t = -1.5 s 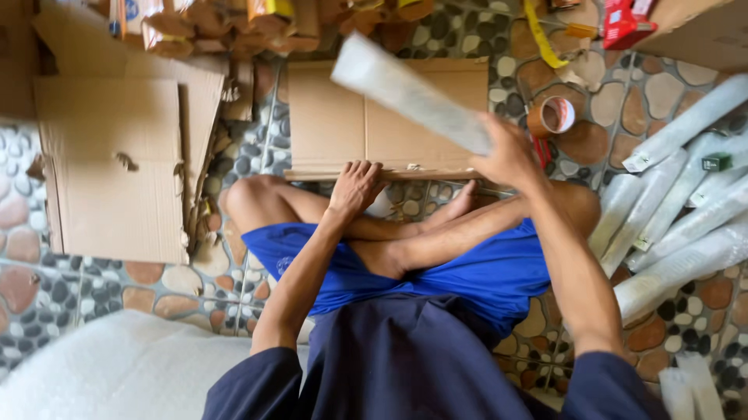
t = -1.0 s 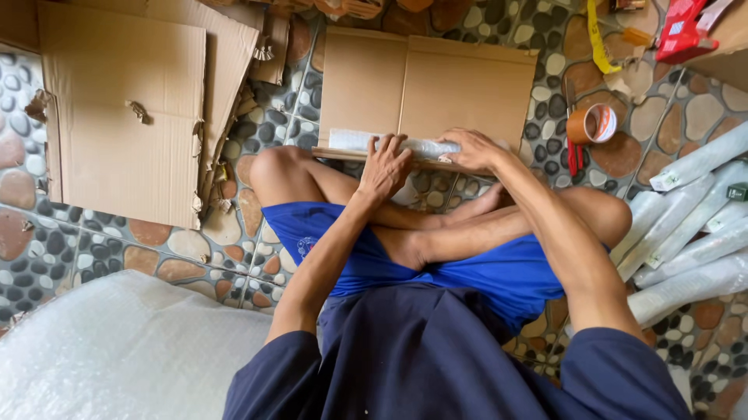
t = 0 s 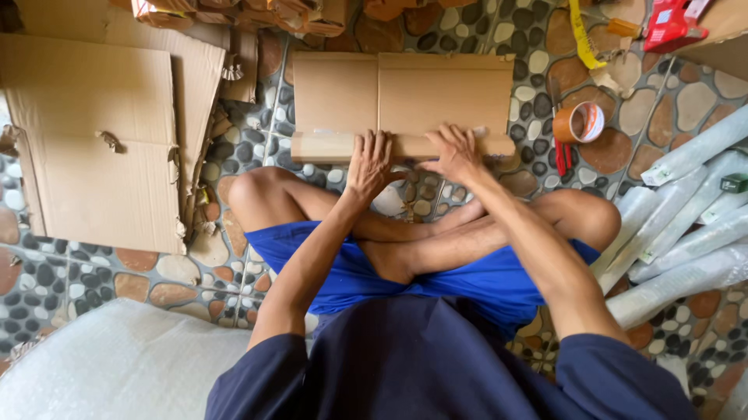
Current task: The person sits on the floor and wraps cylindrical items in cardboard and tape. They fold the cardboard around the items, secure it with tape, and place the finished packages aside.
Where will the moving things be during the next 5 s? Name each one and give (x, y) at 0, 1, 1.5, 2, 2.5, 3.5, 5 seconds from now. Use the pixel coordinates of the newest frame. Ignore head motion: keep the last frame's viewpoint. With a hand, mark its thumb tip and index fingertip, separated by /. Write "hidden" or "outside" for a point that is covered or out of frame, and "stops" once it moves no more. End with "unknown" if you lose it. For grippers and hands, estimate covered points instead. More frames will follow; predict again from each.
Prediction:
cardboard sheet with blue striped print: (402, 107) (409, 122) (410, 113) (411, 108) (408, 124) (407, 128) (398, 133)
orange-brown tape roll: (579, 123) (579, 123) (579, 123) (579, 123) (579, 123) (456, 158) (418, 168)
left hand: (409, 172)/(389, 135) (413, 169)/(399, 136) (431, 143)/(403, 104) (428, 127)/(407, 93) (420, 156)/(403, 110) (420, 158)/(396, 116) (397, 133)/(394, 118)
right hand: (417, 164)/(427, 135) (423, 138)/(437, 135) (426, 94)/(443, 80) (425, 101)/(443, 99) (427, 102)/(438, 108) (457, 167)/(460, 157) (431, 187)/(428, 185)

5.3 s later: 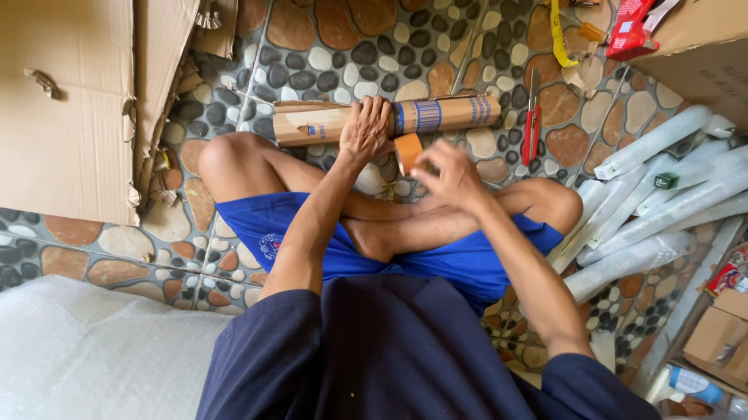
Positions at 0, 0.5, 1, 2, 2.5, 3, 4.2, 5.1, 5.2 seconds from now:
cardboard sheet with blue striped print: (387, 119) (387, 120) (392, 122) (455, 122) (439, 170) (349, 126) (374, 103) (312, 107) (312, 107)
orange-brown tape roll: (408, 154) (411, 140) (413, 144) (509, 183) (466, 189) (374, 169) (530, 156) (465, 157) (465, 154)
left hand: (396, 142)/(383, 104) (413, 148)/(383, 108) (412, 148)/(384, 109) (464, 172)/(438, 149) (429, 159)/(438, 178) (374, 143)/(367, 114) (460, 143)/(471, 91) (195, 45)/(190, 48) (220, 50)/(178, 51)
right hand: (413, 171)/(417, 167) (397, 102)/(403, 98) (390, 107)/(395, 106) (474, 170)/(484, 182) (428, 196)/(445, 190) (354, 163)/(358, 163) (508, 137)/(504, 141) (434, 153)/(457, 159) (430, 151)/(454, 161)

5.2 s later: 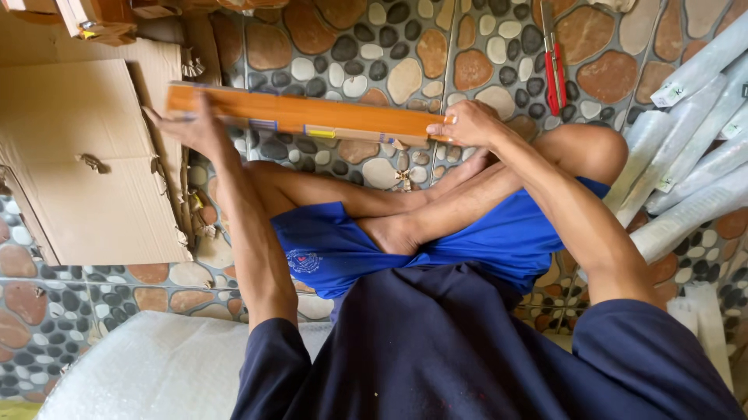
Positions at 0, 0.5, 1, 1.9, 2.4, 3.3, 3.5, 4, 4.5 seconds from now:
cardboard sheet with blue striped print: (299, 117) (337, 103) (382, 99) (315, 124) (343, 134) (281, 147) (257, 150) (266, 135) (314, 135)
orange-brown tape roll: (458, 126) (543, 123) (423, 106) (459, 128) (487, 132) (466, 128) (408, 127) (422, 106) (467, 127)
red-handled scissors: (553, 64) (553, 64) (553, 64) (553, 64) (553, 64) (518, 123) (452, 145) (436, 75) (474, 101)
left hand: (195, 92)/(163, 104) (451, 122)/(449, 68) (360, 42)/outside (203, 95)/(176, 99) (441, 136)/(456, 100) (390, 162)/(413, 129) (362, 150)/(382, 125) (374, 141)/(399, 115) (415, 162)/(439, 127)
right hand: (425, 130)/(456, 133) (520, 111)/(533, 111) (397, 37)/(425, 67) (412, 138)/(449, 127) (460, 117)/(478, 119) (522, 140)/(518, 101) (466, 156)/(450, 129) (415, 105)/(438, 91) (462, 132)/(486, 120)

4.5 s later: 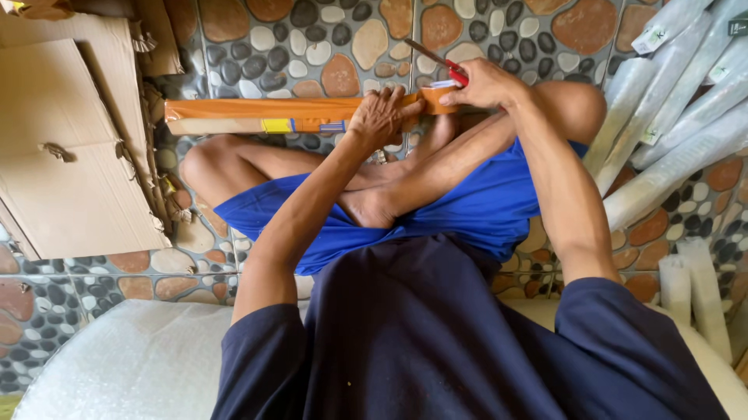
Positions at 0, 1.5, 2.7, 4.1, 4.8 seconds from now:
cardboard sheet with blue striped print: (292, 117) (252, 117) (203, 148) hidden hidden
orange-brown tape roll: (443, 97) (458, 91) (409, 47) (486, 12) outside
red-handled scissors: (450, 70) (425, 94) (415, 99) (466, 54) outside
cardboard sheet with blue lettering: (64, 152) (64, 152) (64, 152) (56, 170) (310, 108)
left hand: (398, 139)/(419, 102) (330, 120)/(339, 94) (11, 83)/outside (137, 186)/(92, 164) (289, 181)/(282, 144)
right hand: (442, 105)/(465, 90) (421, 105)/(436, 89) (349, 201)/(351, 149) (479, 49)/(476, 21) (419, 158)/(419, 93)

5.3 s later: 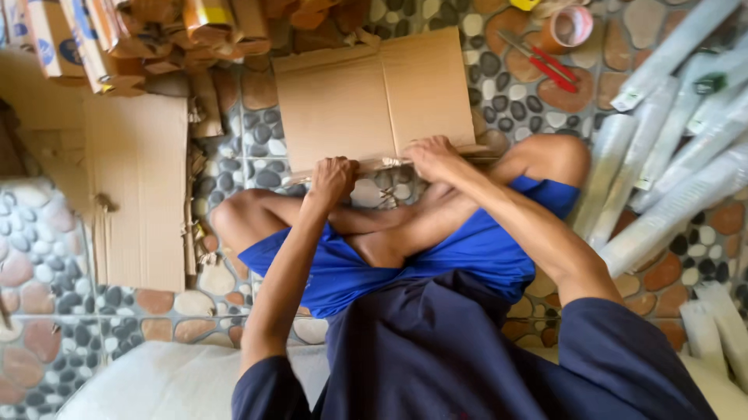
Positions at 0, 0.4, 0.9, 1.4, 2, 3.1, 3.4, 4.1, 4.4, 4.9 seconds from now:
cardboard sheet with blue lettering: (376, 105) (373, 97) (354, 99) (349, 109) (341, 109) (348, 108) (346, 104) (358, 114) (353, 112) (354, 107)
long white bubble-wrapped tube: (676, 213) (676, 213) (676, 213) (676, 213) (676, 213) (381, 118) (365, 138) (374, 148) hidden hidden
left hand: (355, 172)/(352, 172) (368, 162)/(365, 121) (362, 154)/(361, 152) (327, 168)/(327, 163) (336, 187)/(333, 173) (358, 179)/(344, 162) (364, 177)/(352, 168) (359, 151)/(348, 144) (371, 172)/(346, 142) (366, 153)/(344, 124)
right hand: (411, 166)/(402, 160) (398, 141)/(407, 119) (401, 140)/(408, 138) (428, 138)/(427, 138) (438, 151)/(441, 127) (408, 138)/(391, 98) (376, 150)/(366, 128) (368, 138)/(379, 143) (360, 135)/(372, 130) (393, 152)/(393, 115)

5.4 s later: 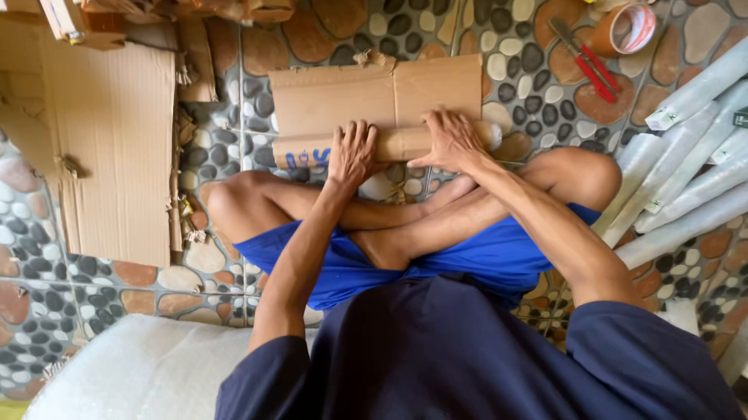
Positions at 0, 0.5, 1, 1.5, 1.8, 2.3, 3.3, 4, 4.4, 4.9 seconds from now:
orange-brown tape roll: (623, 30) (623, 30) (623, 30) (623, 30) (623, 30) (623, 30) (453, 118) (399, 132) (400, 133) (411, 124)
cardboard sheet with blue lettering: (378, 113) (379, 99) (379, 84) (383, 91) (383, 96) (374, 91) (378, 87) (379, 92) (379, 94) (370, 104)
small torn cardboard scrap: (373, 58) (373, 58) (373, 58) (373, 58) (394, 34) outside stops
left hand: (394, 167)/(371, 129) (397, 120)/(375, 94) (400, 108)/(376, 60) (398, 107)/(376, 76) (399, 112)/(375, 53) (395, 122)/(371, 83) (412, 116)/(370, 77) (377, 95)/(373, 73) (375, 94)/(373, 72) (402, 119)/(374, 79)
right hand: (411, 164)/(424, 122) (412, 103)/(422, 95) (391, 55)/(416, 63) (386, 95)/(404, 64) (403, 47)/(407, 62) (420, 121)/(429, 59) (461, 138)/(467, 140) (403, 124)/(383, 96) (427, 148)/(405, 145) (398, 67)/(398, 64)

